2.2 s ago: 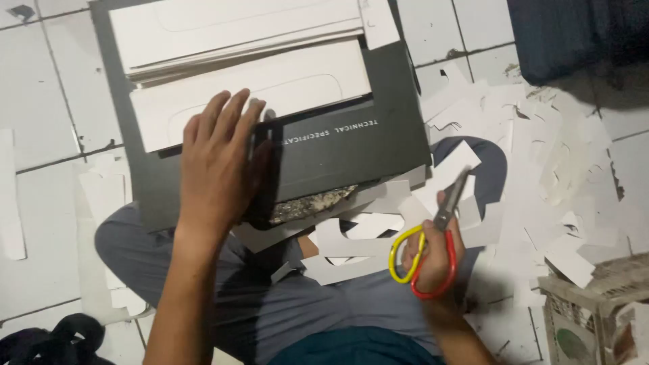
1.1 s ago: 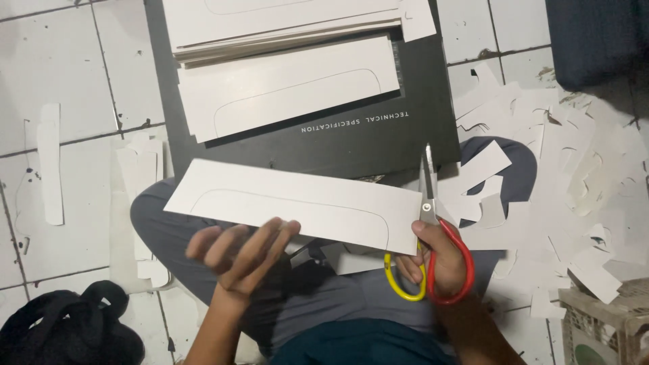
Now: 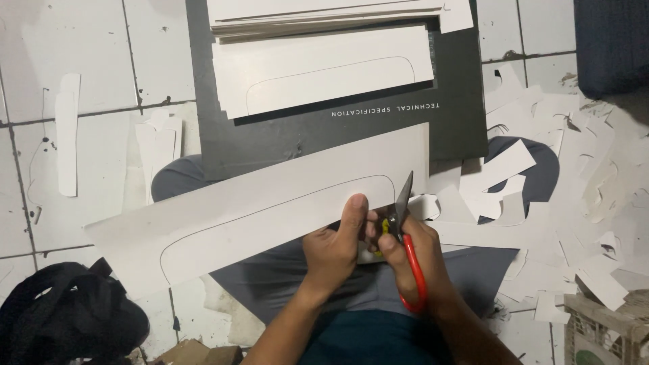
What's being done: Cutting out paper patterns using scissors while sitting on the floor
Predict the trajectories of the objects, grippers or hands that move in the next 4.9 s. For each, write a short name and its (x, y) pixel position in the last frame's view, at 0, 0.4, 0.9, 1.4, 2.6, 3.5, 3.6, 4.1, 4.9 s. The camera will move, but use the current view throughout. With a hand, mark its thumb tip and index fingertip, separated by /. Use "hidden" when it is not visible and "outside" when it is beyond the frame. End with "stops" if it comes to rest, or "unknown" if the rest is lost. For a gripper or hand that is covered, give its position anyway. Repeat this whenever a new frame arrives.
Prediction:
scissors with red and yellow handles: (399, 231) (402, 229) (400, 227) (396, 229) (392, 239) (364, 249) (364, 247) (367, 242) (368, 242)
white paper pattern strip with curved outline: (269, 210) (271, 217) (263, 218) (252, 210) (215, 154) (308, 94) (314, 95) (306, 103) (310, 105)
left hand: (360, 201)/(369, 216) (360, 205)/(374, 217) (361, 206)/(375, 208) (351, 203)/(363, 218) (333, 205)/(337, 225) (319, 166)/(318, 184) (321, 166)/(322, 180) (323, 173)/(329, 190) (324, 177)/(329, 194)
right hand: (383, 238)/(366, 224) (388, 232)/(371, 225) (391, 231)/(374, 232) (387, 234)/(373, 237) (389, 244)/(377, 255) (353, 252)/(339, 247) (353, 248)/(341, 247) stops

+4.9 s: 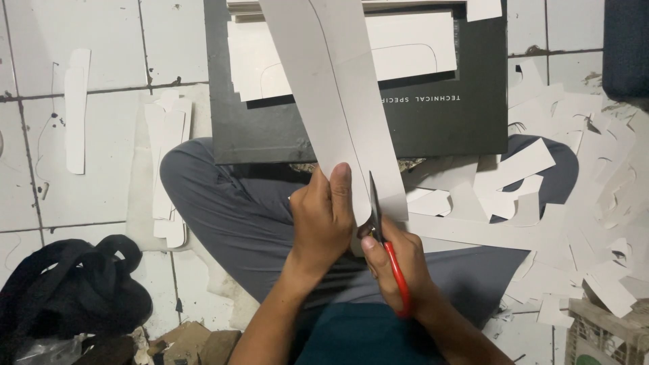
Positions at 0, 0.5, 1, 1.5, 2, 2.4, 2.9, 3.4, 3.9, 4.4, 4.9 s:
scissors with red and yellow handles: (381, 238) (381, 235) (381, 235) (390, 231) (394, 235) (384, 247) (385, 251) (389, 251) (384, 252) stops
white paper pattern strip with curved outline: (335, 93) (350, 95) (346, 95) (356, 112) (360, 120) (330, 150) (340, 169) (344, 177) (344, 193) (356, 216) (349, 216)
left hand: (344, 169)/(347, 187) (348, 169)/(348, 183) (347, 169)/(351, 180) (361, 183)/(361, 206) (365, 190)/(363, 216) (312, 152)/(322, 171) (330, 171)/(333, 184) (333, 176)/(338, 186) (329, 185)/(334, 205) (344, 205)/(345, 223) (327, 182)/(333, 196)
right hand: (366, 239)/(357, 241) (372, 241)/(360, 247) (370, 239)/(362, 247) (377, 237)/(371, 236) (379, 240)/(375, 244) (371, 257)/(363, 259) (365, 264)/(366, 257) (369, 258)/(366, 254) (364, 254)/(358, 248) (364, 258)/(365, 258) (363, 256)/(357, 253)

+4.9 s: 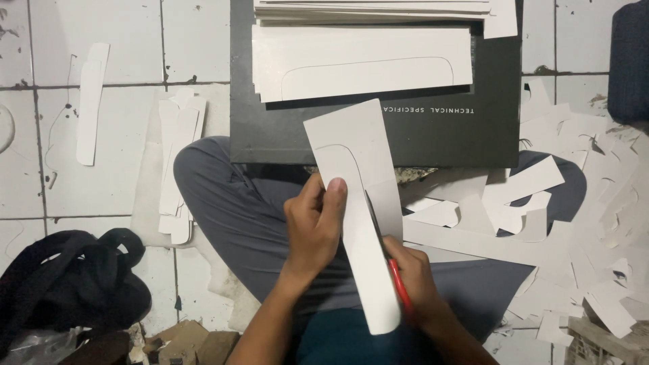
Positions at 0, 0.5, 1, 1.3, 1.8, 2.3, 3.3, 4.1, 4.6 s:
scissors with red and yellow handles: (389, 255) (392, 255) (389, 260) (387, 263) (401, 245) (404, 244) (412, 228) (407, 233) (407, 232)
white paper pattern strip with curved outline: (361, 218) (363, 217) (360, 220) (353, 222) (384, 251) (389, 251) (377, 258) (381, 250) (376, 252)
left hand: (341, 183)/(345, 197) (343, 181)/(341, 201) (338, 183)/(340, 205) (326, 173)/(327, 199) (362, 190)/(359, 206) (367, 188)/(364, 202) (380, 198)/(381, 215) (379, 198)/(375, 223) (378, 198)/(368, 221)
right hand: (370, 259)/(364, 256) (371, 257)/(367, 253) (363, 262)/(368, 266) (361, 265)/(363, 263) (379, 247)/(377, 247) (383, 245)/(381, 247) (402, 229)/(390, 234) (395, 236)/(379, 228) (396, 233)/(382, 235)

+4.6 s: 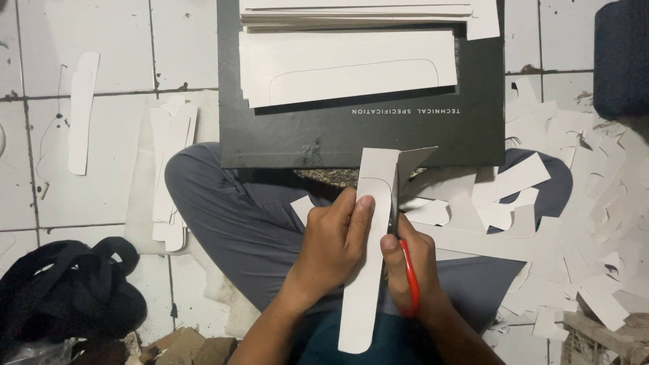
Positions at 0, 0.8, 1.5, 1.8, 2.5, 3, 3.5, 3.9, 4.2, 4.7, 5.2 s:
scissors with red and yellow handles: (400, 235) (404, 241) (412, 255) (418, 262) (418, 270) (420, 271) (417, 271) (409, 243) (362, 245) (438, 229) (463, 233)
white paper pattern strip with curved outline: (368, 255) (359, 261) (339, 274) (327, 281) (302, 290) (306, 293) (301, 289) (289, 268) (184, 235) (187, 178) (187, 178)
long white paper offcut: hidden hidden hidden hidden hidden hidden (428, 159) (428, 159) (428, 159) (485, 182) (467, 221)
left hand: (369, 202)/(359, 225) (373, 205)/(360, 228) (373, 221)/(358, 239) (375, 224)/(351, 243) (367, 234)/(340, 255) (375, 243)/(345, 262) (372, 246)/(336, 264) (323, 211)/(322, 226) (165, 183)/(174, 193) (144, 173)/(125, 160) (310, 147)/(304, 132)
right hand: (388, 237)/(375, 238) (396, 242)/(380, 246) (407, 257)/(391, 267) (414, 264)/(401, 277) (413, 274)/(408, 287) (410, 274)/(401, 283) (408, 274)/(405, 286) (405, 243)/(382, 241) (354, 248)/(338, 251) (440, 219)/(443, 186) (469, 228)/(451, 207)

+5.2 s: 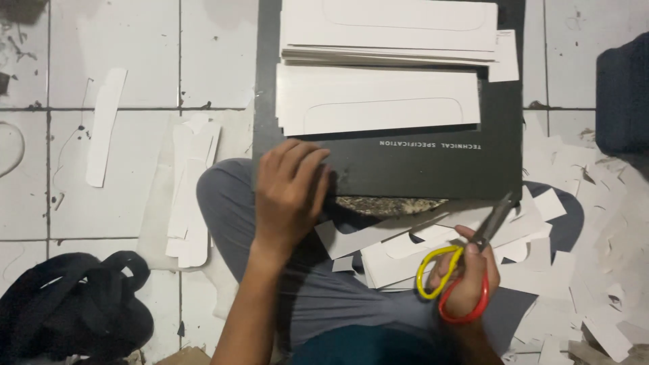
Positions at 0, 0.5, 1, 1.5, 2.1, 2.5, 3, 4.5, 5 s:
scissors with red and yellow handles: (469, 253) (457, 248) (465, 246) (476, 235) (512, 232) (459, 235) (428, 258) (420, 255) (416, 258)
white paper pattern strip with curved outline: (379, 100) (392, 98) (386, 99) (392, 171) (381, 165) (317, 216) (314, 234) (305, 228) (297, 212)
left hand: (326, 166)/(323, 151) (371, 123)/(376, 105) (360, 118)/(371, 108) (380, 183)/(365, 187) (293, 208)/(245, 194) (375, 209)/(386, 236) (382, 229)/(394, 242) (377, 228)/(383, 228) (371, 230)/(375, 229)
right hand: (476, 248)/(458, 228) (457, 245)/(433, 229) (465, 240)/(441, 225) (511, 226)/(452, 256) (504, 215)/(488, 257) (450, 235)/(432, 222) (423, 262)/(395, 244) (420, 259)/(394, 257) (417, 263)/(392, 262)

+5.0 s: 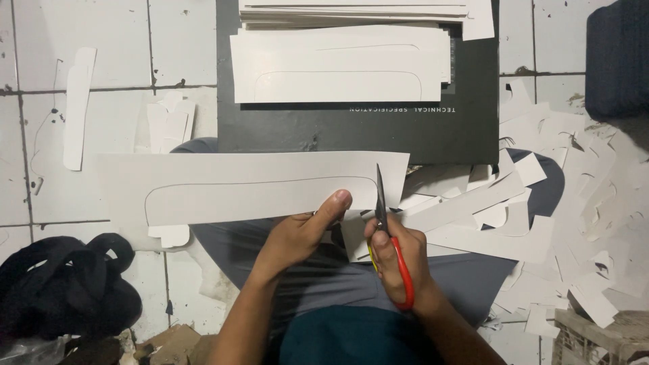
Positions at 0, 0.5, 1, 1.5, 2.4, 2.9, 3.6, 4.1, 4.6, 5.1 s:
scissors with red and yellow handles: (383, 231) (381, 236) (383, 241) (391, 252) (366, 259) (373, 243) (375, 244) (369, 259) (383, 248) (382, 247)
white paper pattern strip with curved outline: (256, 187) (240, 163) (228, 144) (249, 120) (326, 103) (335, 120) (336, 121) (310, 150) (340, 162) (342, 161)
left hand: (338, 204)/(347, 205) (333, 200)/(338, 206) (328, 203)/(332, 211) (328, 211)/(331, 214) (319, 170)/(315, 191) (338, 185)/(334, 207) (337, 188)/(333, 210) (303, 158)/(307, 183) (338, 183)/(340, 195) (338, 183)/(335, 203)
right hand: (381, 235)/(362, 237) (377, 240)/(361, 246) (377, 243)/(365, 251) (384, 256)/(378, 266) (357, 262)/(346, 260) (360, 244)/(357, 252) (364, 241)/(364, 257) (354, 264)/(354, 271) (363, 251)/(360, 241) (366, 248)/(359, 241)

